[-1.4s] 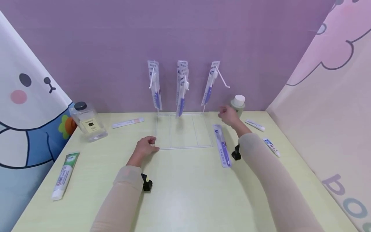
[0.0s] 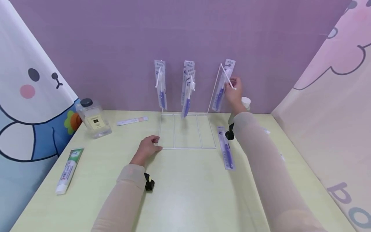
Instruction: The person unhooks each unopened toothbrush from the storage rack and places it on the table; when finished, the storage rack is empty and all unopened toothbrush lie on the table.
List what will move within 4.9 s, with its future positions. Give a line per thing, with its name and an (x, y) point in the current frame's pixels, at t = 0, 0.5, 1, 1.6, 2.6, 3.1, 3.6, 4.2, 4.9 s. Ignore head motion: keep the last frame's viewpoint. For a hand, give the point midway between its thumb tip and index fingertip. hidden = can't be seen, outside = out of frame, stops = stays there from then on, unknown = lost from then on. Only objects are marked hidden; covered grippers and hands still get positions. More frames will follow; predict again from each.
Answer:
packaged purple toothbrush: (223, 86) (234, 106) (239, 138) (239, 150) stops
packaged purple toothbrush: (188, 95) (188, 95) (188, 95) (188, 95) (188, 95) (188, 95) (188, 96) (207, 103) (217, 155)
right hand: (227, 81) (237, 96) (240, 126) (238, 139) (215, 121) (191, 91) (190, 90) (207, 96) (217, 140)

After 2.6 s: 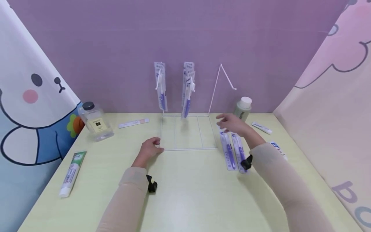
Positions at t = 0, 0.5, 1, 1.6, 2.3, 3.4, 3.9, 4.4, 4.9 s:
packaged purple toothbrush: (188, 96) (188, 96) (188, 97) (207, 104) (218, 155) (220, 180) stops
right hand: (216, 121) (192, 92) (190, 91) (207, 97) (218, 141) (219, 163) (217, 155) (198, 108) (190, 85)

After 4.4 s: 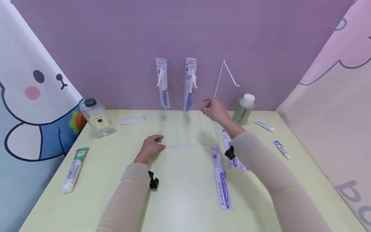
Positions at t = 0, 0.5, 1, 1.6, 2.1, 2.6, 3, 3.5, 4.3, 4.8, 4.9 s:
packaged purple toothbrush: (190, 88) (191, 89) (195, 91) (206, 98) (206, 132) (207, 162) (207, 173) (206, 179) stops
right hand: (200, 105) (192, 82) (194, 83) (207, 90) (209, 118) (207, 143) (207, 154) (206, 159) (196, 102) (191, 79) (191, 78)

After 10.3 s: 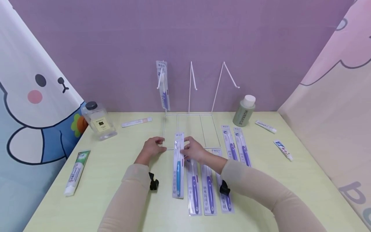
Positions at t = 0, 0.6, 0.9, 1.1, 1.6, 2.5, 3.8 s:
packaged blue toothbrush: (179, 166) (176, 183) stops
left hand: (164, 144) (163, 144) (164, 143) (164, 143) (164, 144) (157, 106) unknown
right hand: (181, 146) (178, 162) (181, 159) (190, 150) (213, 138) (214, 140) unknown

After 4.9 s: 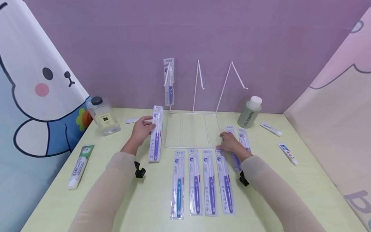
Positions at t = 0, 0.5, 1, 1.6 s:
packaged purple toothbrush: (156, 134) (154, 147) stops
left hand: (153, 121) (151, 134) (150, 125) unknown

